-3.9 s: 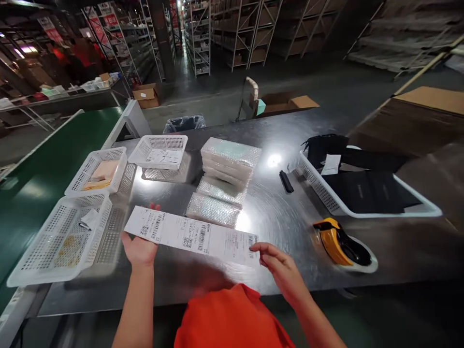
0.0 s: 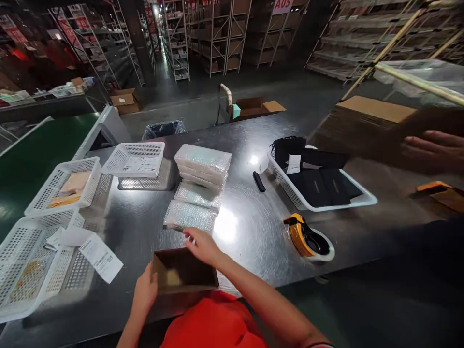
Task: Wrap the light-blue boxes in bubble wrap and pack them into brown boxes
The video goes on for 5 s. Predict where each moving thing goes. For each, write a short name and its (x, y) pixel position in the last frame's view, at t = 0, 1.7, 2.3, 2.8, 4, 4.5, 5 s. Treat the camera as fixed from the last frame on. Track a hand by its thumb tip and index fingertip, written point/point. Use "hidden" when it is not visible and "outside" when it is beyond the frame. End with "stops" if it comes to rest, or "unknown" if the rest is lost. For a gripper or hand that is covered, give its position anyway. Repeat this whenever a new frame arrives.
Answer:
brown cardboard box: (185, 272) (176, 297) (171, 294) (181, 288) (181, 288) (196, 274) (196, 275)
bubble-wrapped light-blue box: (190, 217) (169, 269) (167, 273) (179, 263) (198, 277) (196, 274) (196, 270)
left hand: (153, 273)/(157, 263) (159, 271)/(162, 266) (150, 281)/(152, 263) (148, 271)/(151, 265) (175, 287)/(173, 273) (174, 282)/(177, 280) (188, 275)/(184, 278)
right hand: (184, 243)/(182, 235) (191, 280)/(170, 257) (195, 291)/(175, 254) (208, 277)/(206, 244) (231, 282)/(221, 269) (223, 273)/(217, 271) (212, 269)/(211, 273)

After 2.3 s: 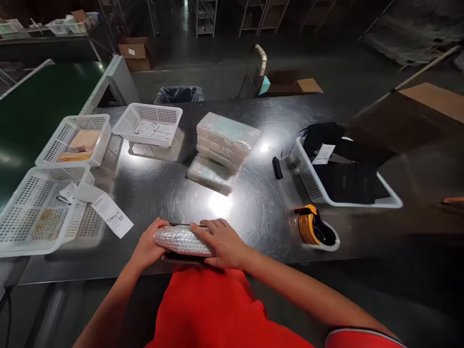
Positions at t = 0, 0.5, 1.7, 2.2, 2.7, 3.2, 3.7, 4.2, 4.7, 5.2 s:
brown cardboard box: (187, 258) (198, 255) (198, 255) (210, 244) (209, 245) (204, 249) (200, 249) (201, 247) (197, 247) (195, 247)
bubble-wrapped light-blue box: (185, 240) (197, 233) (214, 248) (209, 245) (208, 240) (201, 245) (201, 245) hidden hidden hidden
left hand: (167, 244)/(168, 228) (165, 235)/(167, 230) (192, 253)/(188, 240) (188, 248)/(190, 246) (199, 243)/(194, 245) (182, 237)/(182, 228) (184, 240)/(180, 226) (192, 248)/(189, 235) (186, 267)/(188, 236) (178, 259)/(190, 245)
right hand: (209, 258)/(192, 224) (224, 249)/(226, 220) (244, 256)/(235, 244) (235, 247)/(228, 245) (224, 242)/(221, 245) (222, 247)/(222, 225) (215, 246)/(220, 234) (216, 244)/(215, 233) (206, 249)/(212, 228) (221, 235)/(225, 224)

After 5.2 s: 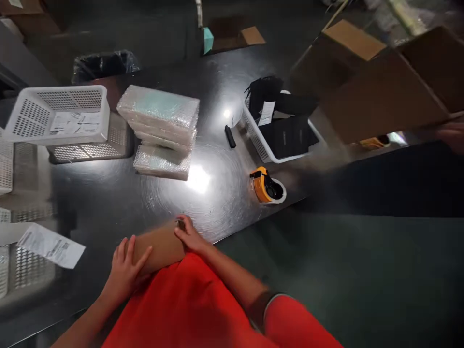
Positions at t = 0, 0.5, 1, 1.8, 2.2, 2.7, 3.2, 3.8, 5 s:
brown cardboard box: (157, 248) (159, 250) (157, 258) (125, 265) (125, 268) (154, 249) (157, 249) (145, 252) (163, 262)
yellow tape dispenser: (268, 187) (257, 204) (139, 260) (148, 259) (136, 270) (140, 261) (146, 259) (152, 258) (220, 212)
left hand: (145, 265)/(152, 247) (144, 269)/(153, 250) (152, 270)/(152, 247) (117, 254)/(124, 261) (96, 260)/(98, 267) (132, 248)/(139, 249) (150, 264)/(138, 245) (139, 276)/(131, 239) (170, 277)/(162, 230)
right hand: (182, 226)/(184, 213) (249, 215)/(253, 215) (165, 246)/(177, 252) (156, 251)/(177, 250) (137, 263)/(164, 259) (134, 258)/(160, 256) (138, 256)/(161, 256) (146, 254)/(169, 254) (214, 206)/(222, 209)

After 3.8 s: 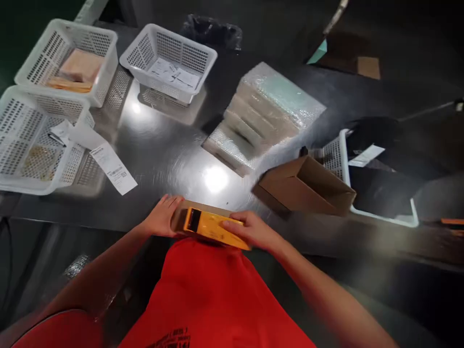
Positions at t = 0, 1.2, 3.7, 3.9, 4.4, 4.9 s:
brown cardboard box: (202, 218) (253, 240) (166, 141) (161, 145) (162, 139) (162, 139)
yellow tape dispenser: (216, 228) (272, 221) (282, 222) stops
bubble-wrapped light-blue box: (283, 95) (283, 95) (295, 80) (294, 77) (327, 154) (287, 198)
left hand: (185, 234)/(187, 200) (237, 255)/(258, 212) (160, 134)/(146, 125) (152, 141)/(146, 138) (242, 180)/(253, 120) (213, 172)/(208, 167)
right hand: (224, 224)/(236, 234) (286, 216)/(286, 222) (284, 117)/(284, 93) (285, 108)/(287, 86) (321, 187)/(287, 153) (274, 204)/(277, 170)

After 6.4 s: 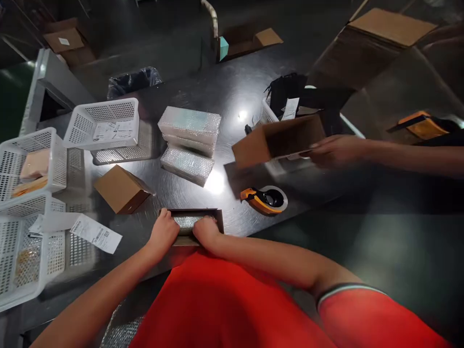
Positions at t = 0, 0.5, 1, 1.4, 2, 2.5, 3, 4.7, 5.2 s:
yellow tape dispenser: (265, 200) (265, 200) (265, 200) (265, 200) (265, 200) (265, 200) (266, 201) (195, 237) (198, 238)
brown cardboard box: (191, 230) (189, 227) (194, 232) (196, 241) (195, 234) (190, 237) (193, 237) (168, 245) (171, 242)
bubble-wrapped light-blue box: (186, 223) (189, 235) (189, 235) (189, 235) hidden hidden hidden hidden hidden
left hand: (174, 225)/(174, 230) (161, 218)/(159, 202) (171, 230)/(169, 219) (182, 236)/(165, 219) (188, 238)/(182, 226) (188, 258)/(184, 230) (186, 258)/(188, 236) (139, 248)/(144, 253) unknown
right hand: (201, 226)/(201, 227) (219, 216)/(215, 203) (205, 227)/(211, 209) (207, 232)/(210, 213) (209, 228)/(209, 224) (202, 230)/(205, 212) (265, 211)/(268, 203) (183, 234)/(202, 238) (184, 236)/(204, 239)

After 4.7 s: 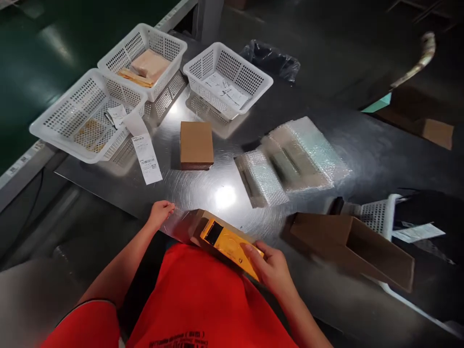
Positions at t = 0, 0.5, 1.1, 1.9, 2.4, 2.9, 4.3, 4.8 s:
yellow tape dispenser: (231, 246) (227, 247) (236, 248) (288, 279) (341, 299) (328, 296) stops
brown cardboard box: (214, 235) (218, 235) (222, 234) (259, 259) (340, 331) (239, 234) (235, 156) (252, 164)
brown cardboard box: (352, 249) (352, 249) (352, 249) (352, 249) (352, 249) (352, 249) (358, 247) (219, 239)
right hand: (245, 246)/(253, 263) (245, 248)/(253, 265) (243, 245)/(250, 262) (266, 254)/(266, 255) (322, 276)/(319, 286) (302, 284)/(301, 284) (367, 267)/(350, 261) (263, 219)/(268, 203)

